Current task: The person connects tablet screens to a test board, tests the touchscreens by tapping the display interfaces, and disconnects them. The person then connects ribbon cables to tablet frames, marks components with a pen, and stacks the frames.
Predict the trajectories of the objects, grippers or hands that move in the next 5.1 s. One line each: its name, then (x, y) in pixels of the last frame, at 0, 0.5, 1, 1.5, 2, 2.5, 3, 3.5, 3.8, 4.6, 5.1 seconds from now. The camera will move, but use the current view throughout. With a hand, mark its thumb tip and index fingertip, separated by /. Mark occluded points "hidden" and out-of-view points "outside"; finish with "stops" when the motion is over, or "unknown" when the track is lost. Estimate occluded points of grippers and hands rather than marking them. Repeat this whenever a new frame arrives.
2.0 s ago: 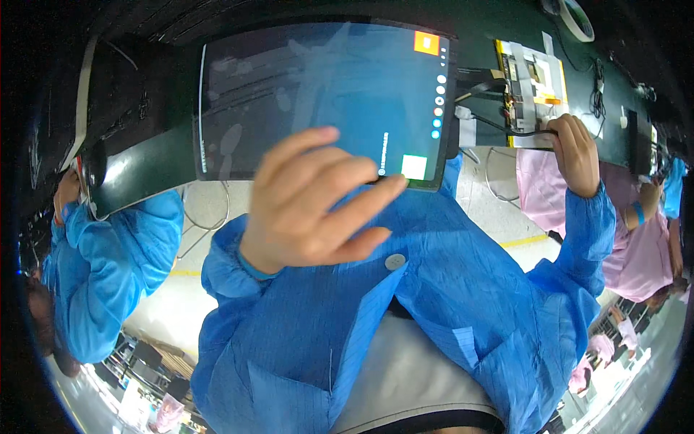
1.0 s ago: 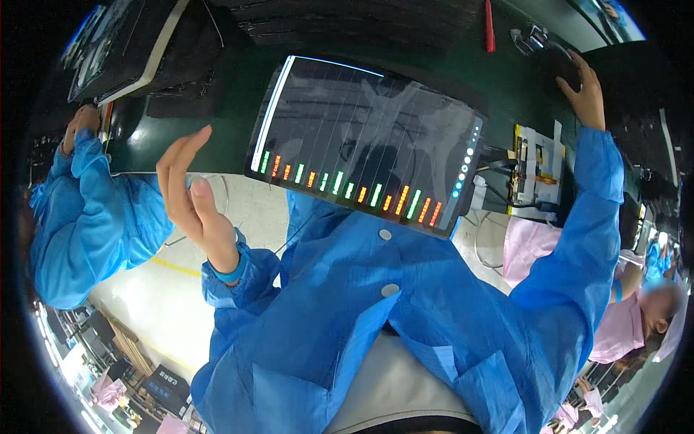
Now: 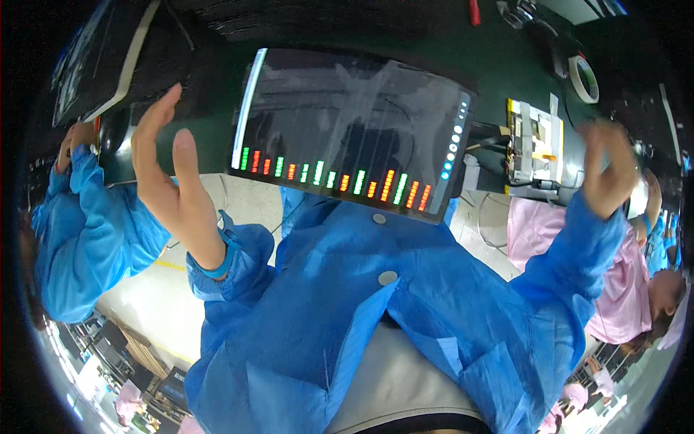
black USB cable with white plug: (472, 161) (471, 161) (467, 162) (481, 170) (487, 161) stops
left hand: (183, 123)/(176, 93) (469, 131)/(475, 71) (451, 131)/(469, 80) (420, 96)/(438, 40) (308, 285)/outside (198, 99)/(197, 52) (244, 115)/(247, 54) (240, 108)/(240, 53) (234, 110)/(236, 56) outside outside
right hand: (582, 127)/(585, 118) (476, 176)/(483, 164) (469, 174)/(477, 163) (478, 185)/(488, 172) (484, 175)/(492, 165) (487, 181)/(497, 174) (492, 183)/(494, 172) (484, 177)/(491, 167) (482, 180)/(478, 162) (561, 62)/(567, 39) (560, 59)/(569, 38)

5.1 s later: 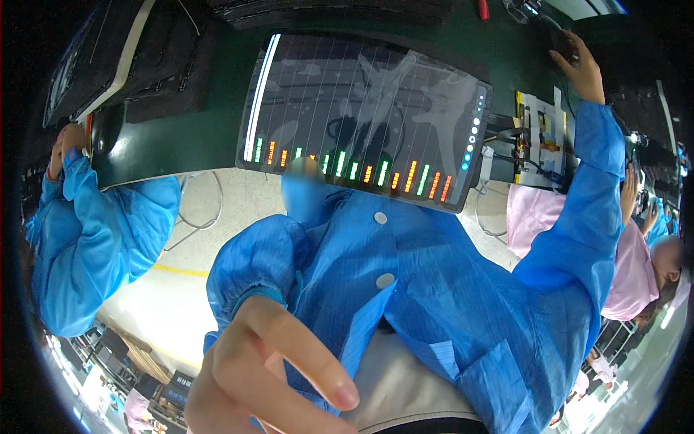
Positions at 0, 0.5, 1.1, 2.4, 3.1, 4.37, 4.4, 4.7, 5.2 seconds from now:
black USB cable with white plug: (488, 152) (488, 152) (488, 152) (517, 153) (492, 153) stops
left hand: outside outside (457, 147)/(480, 77) (282, 87)/(257, 35) (255, 108)/(236, 54) (216, 82)/(223, 57) (217, 81)/(225, 57) (223, 80)/(231, 58) (227, 80)/(233, 57)
right hand: (554, 51)/(563, 31) (555, 51)/(565, 32) (505, 174)/(515, 156) (483, 170)/(493, 162) (476, 173)/(481, 160) (553, 32)/(560, 16) stops

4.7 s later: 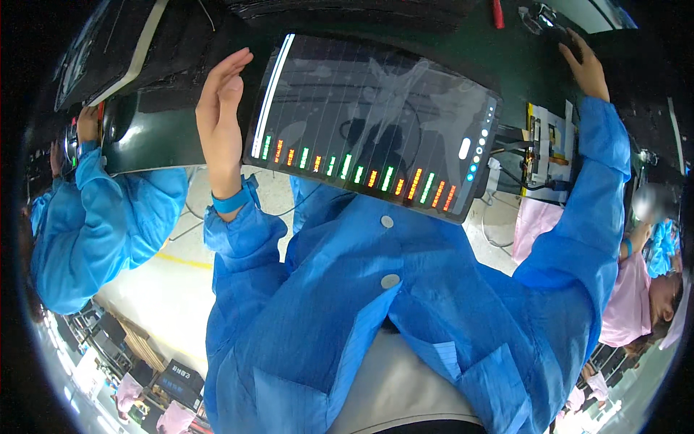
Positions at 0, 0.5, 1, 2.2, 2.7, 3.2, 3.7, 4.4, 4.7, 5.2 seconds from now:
black USB cable with white plug: (494, 164) (494, 164) (494, 164) (560, 119) (569, 93) stops
left hand: (235, 76)/(244, 54) (239, 76)/(246, 54) (466, 156)/(489, 87) (436, 241)/(487, 189) (470, 214)/(489, 163) (509, 134)/(530, 129) (524, 159)/(530, 140) (529, 150)/(537, 149) (533, 152)/(541, 150) (511, 134)/(531, 112)
right hand: (562, 46)/(569, 29) (565, 45)/(573, 30) (503, 192)/(512, 173) (575, 92)/(579, 89) (527, 129)/(517, 134) (555, 158)/(545, 149) (545, 171)/(538, 159) (543, 175)/(543, 163) (545, 178)/(544, 164) (546, 183)/(544, 165)

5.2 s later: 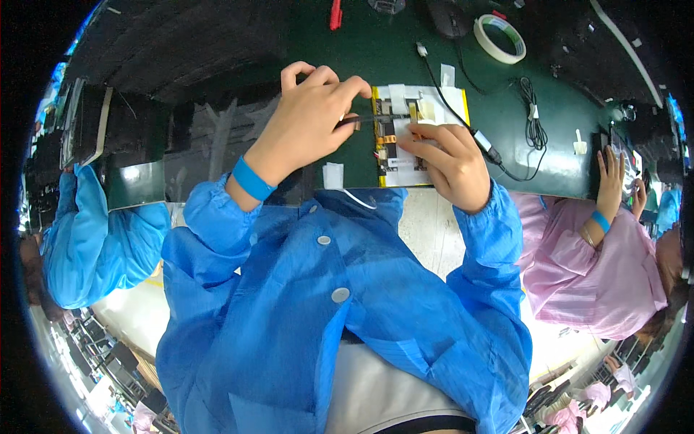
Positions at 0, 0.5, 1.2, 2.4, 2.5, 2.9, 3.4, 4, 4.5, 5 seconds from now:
tablet screen assembly: (241, 141) (241, 141) (235, 134) (226, 129) (231, 136) (242, 145) stops
red pen: (336, 13) (336, 13) (336, 13) (336, 13) (336, 13) (336, 13) (336, 13) (319, 235) (333, 221) (368, 211)
left hand: (352, 123)/(366, 93) (250, 206)/(250, 158) (235, 184)/(233, 145) (225, 75)/(228, 96) (248, 74)/(238, 97) (202, 64)/(229, 53) (300, 205)/(312, 163) (156, 168)/(169, 129) (183, 128)/(204, 94) unknown
right hand: (429, 161)/(408, 141) (342, 189)/(322, 164) outside (313, 168)/(273, 117) (292, 164)/(261, 103) (360, 39)/(340, 20) outside (277, 178)/(291, 187) (292, 165)/(304, 186) (347, 161)/(361, 145)

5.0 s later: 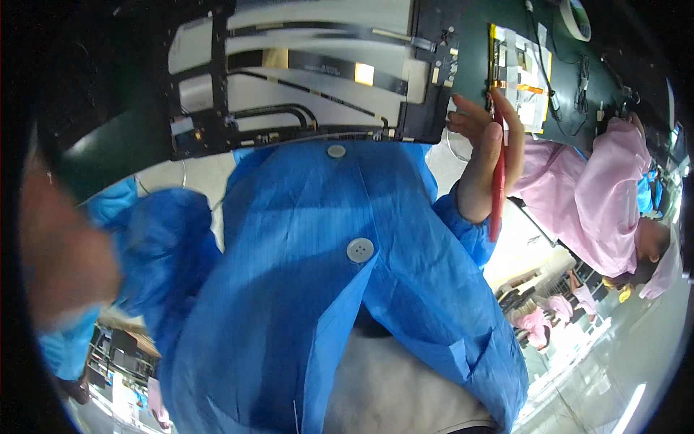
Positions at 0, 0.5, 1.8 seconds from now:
tablet screen assembly: (312, 65) (371, 70) hidden
right hand: (481, 116)/(484, 97) (504, 135)/(535, 135) unknown

